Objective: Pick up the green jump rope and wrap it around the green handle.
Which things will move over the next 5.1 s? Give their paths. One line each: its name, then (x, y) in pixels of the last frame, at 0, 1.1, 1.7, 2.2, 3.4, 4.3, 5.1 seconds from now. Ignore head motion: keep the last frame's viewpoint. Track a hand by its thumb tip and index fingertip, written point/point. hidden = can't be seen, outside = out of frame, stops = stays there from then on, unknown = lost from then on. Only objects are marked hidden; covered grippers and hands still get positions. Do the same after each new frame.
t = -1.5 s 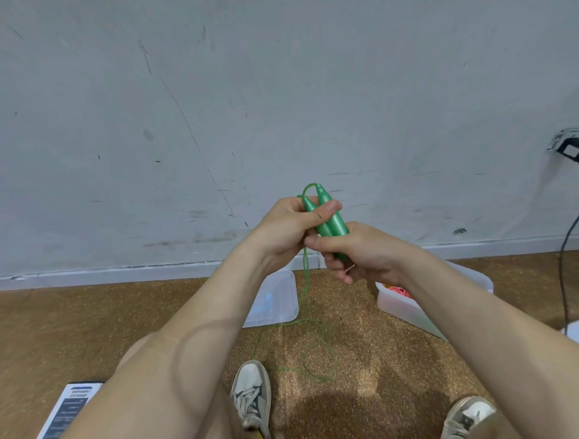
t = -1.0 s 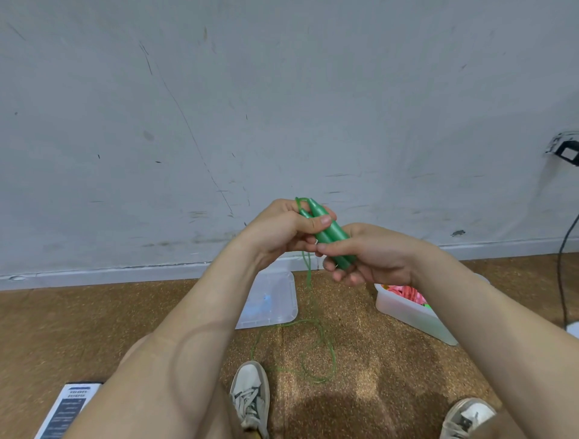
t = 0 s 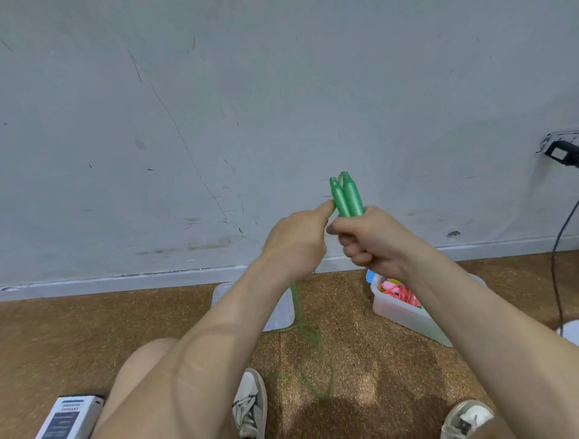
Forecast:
green jump rope with translucent green handles: (350, 206) (322, 258) (305, 268) (347, 205) (339, 261) (332, 226) (334, 231)
left hand: (314, 227)/(334, 210) (328, 248)/(325, 248) (329, 257)/(305, 261) (326, 211)/(329, 233) (341, 246)/(342, 247) (319, 223)/(322, 224) (320, 239)/(312, 261)
right hand: (328, 230)/(342, 223) (300, 262)/(330, 264) (297, 275)/(329, 282) (338, 193)/(337, 227) (326, 276)/(348, 272) (314, 230)/(323, 216) (320, 241)/(332, 224)

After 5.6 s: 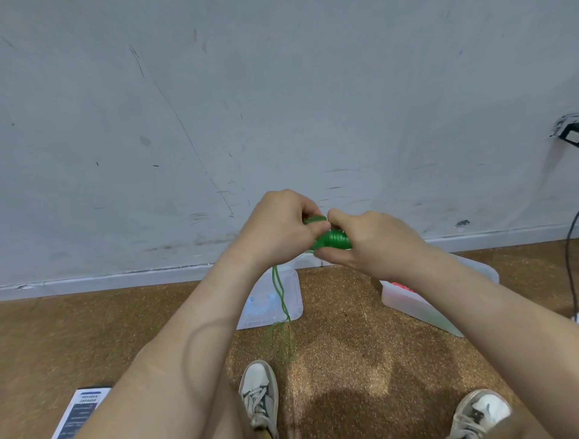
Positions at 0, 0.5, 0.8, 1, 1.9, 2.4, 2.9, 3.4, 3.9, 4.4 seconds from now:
green jump rope with translucent green handles: (333, 237) (327, 229) (352, 183) (360, 186) (350, 244) (360, 249) (370, 196) (364, 209) (345, 260) (341, 243)
left hand: (328, 222)/(319, 230) (329, 213)/(319, 230) (333, 193)/(343, 213) (336, 191)/(343, 207) (358, 229)/(349, 223) (365, 218)/(351, 235) (351, 212)/(353, 230) (340, 260)/(340, 255) (363, 245)/(357, 236) (356, 214)/(350, 222)
right hand: (312, 251)/(333, 231) (321, 244)/(333, 220) (349, 183)/(349, 184) (356, 180)/(358, 187) (341, 192)/(351, 253) (354, 178)/(379, 222) (389, 167)/(389, 190) (397, 179)/(392, 205) (346, 217)/(354, 242) (337, 190)/(343, 223)

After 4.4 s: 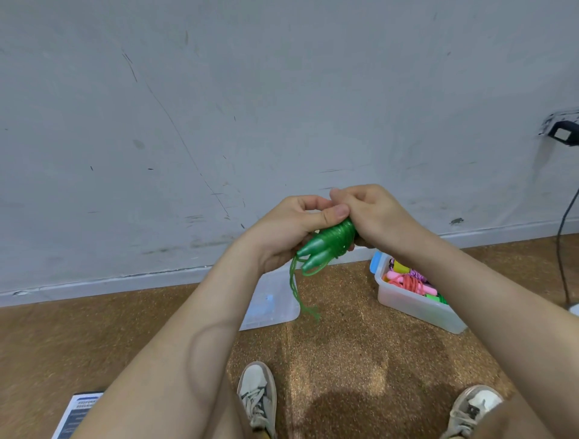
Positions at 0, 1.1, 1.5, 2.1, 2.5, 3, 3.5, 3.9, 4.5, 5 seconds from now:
green jump rope with translucent green handles: (333, 242) (325, 219) (326, 213) (325, 263) (338, 230) (340, 213) (315, 303) (317, 275) (337, 207) (338, 213)
left hand: (347, 213)/(342, 221) (331, 223)/(327, 205) (321, 225)/(323, 208) (321, 233)/(327, 237) (332, 215)/(335, 205) (320, 222)/(319, 229) (310, 270)/(332, 266) (320, 237)/(331, 235) (326, 212)/(314, 215) (337, 230)/(334, 204)
right hand: (329, 190)/(335, 223) (340, 263)/(307, 249) (334, 254)/(316, 242) (352, 265)/(345, 275) (350, 258)/(332, 254) (358, 253)/(329, 244) (339, 294)/(343, 305) (341, 287)/(331, 288) (345, 242)/(322, 233) (347, 230)/(334, 231)

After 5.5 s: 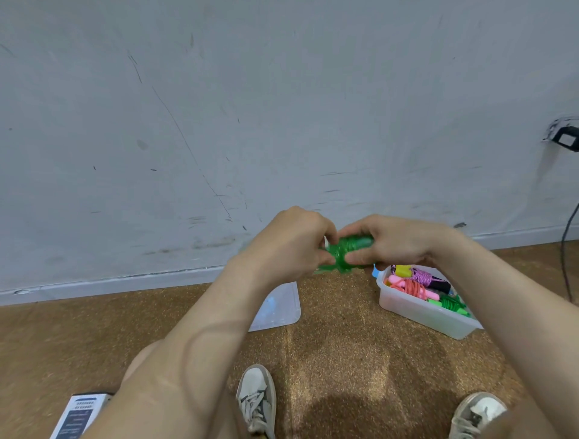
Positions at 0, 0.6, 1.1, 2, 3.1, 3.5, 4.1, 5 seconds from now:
green jump rope with translucent green handles: (343, 253) (339, 234) (331, 214) (347, 219) (348, 248) (349, 252) (362, 251) (364, 248)
left hand: (337, 253)/(341, 235) (330, 212)/(325, 226) (313, 209)/(324, 203) (327, 220)/(334, 201) (327, 231)/(329, 229) (315, 238)/(324, 241) (330, 245)/(331, 245) (336, 236)/(341, 232)
right hand: (344, 260)/(328, 252) (364, 237)/(332, 215) (325, 213)/(316, 196) (331, 229)/(335, 208) (340, 249)/(341, 257) (343, 257)/(347, 260) (351, 255)/(350, 261) (352, 247)/(354, 257)

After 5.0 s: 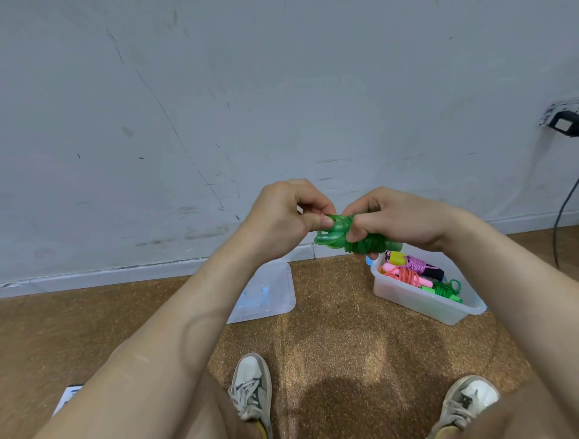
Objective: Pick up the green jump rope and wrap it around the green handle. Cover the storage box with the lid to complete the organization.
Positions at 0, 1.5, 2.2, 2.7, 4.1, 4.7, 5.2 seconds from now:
green jump rope with translucent green handles: (356, 235) (339, 227) (345, 210) (346, 201) (455, 208) (432, 271) (392, 278)
clear storage box with blue latches: (427, 283) (427, 283) (427, 283) (427, 283) (427, 283) (424, 275) (384, 282)
left hand: (328, 223)/(333, 219) (308, 207)/(316, 192) (315, 203)/(320, 204) (322, 187)/(317, 208) (424, 219)/(424, 224) (389, 280)/(392, 277) (347, 294)/(356, 292)
right hand: (344, 234)/(347, 245) (330, 198)/(306, 213) (321, 184)/(319, 205) (333, 166)/(329, 186) (440, 218)/(443, 210) (441, 280)/(433, 264) (402, 280)/(393, 275)

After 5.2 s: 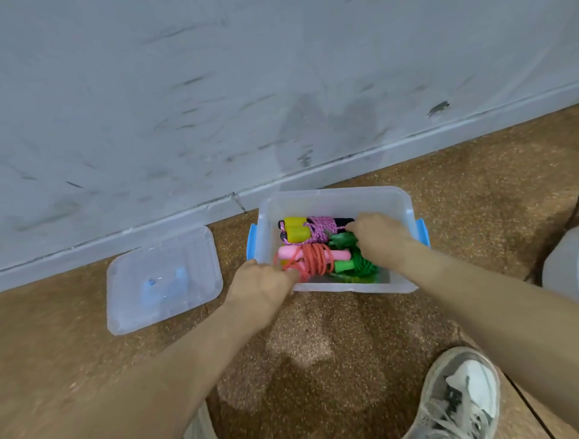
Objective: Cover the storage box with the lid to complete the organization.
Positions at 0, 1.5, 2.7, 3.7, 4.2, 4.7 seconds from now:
green jump rope with translucent green handles: (346, 241) (289, 253) hidden hidden hidden hidden
clear plastic lid with blue handle: (164, 281) (133, 287) (306, 247) (293, 259) stops
clear storage box with blue latches: (337, 242) (292, 264) stops
left hand: (278, 281)/(293, 272) (111, 310)/(121, 306) (228, 236)/(229, 244) (223, 265)/(212, 262) (225, 268)/(215, 276) (212, 281)/(202, 268)
right hand: (362, 237)/(349, 229) (174, 295)/(169, 282) (371, 229)/(376, 237) (343, 226)/(355, 238) (346, 232)/(366, 244) (365, 246)/(363, 257)

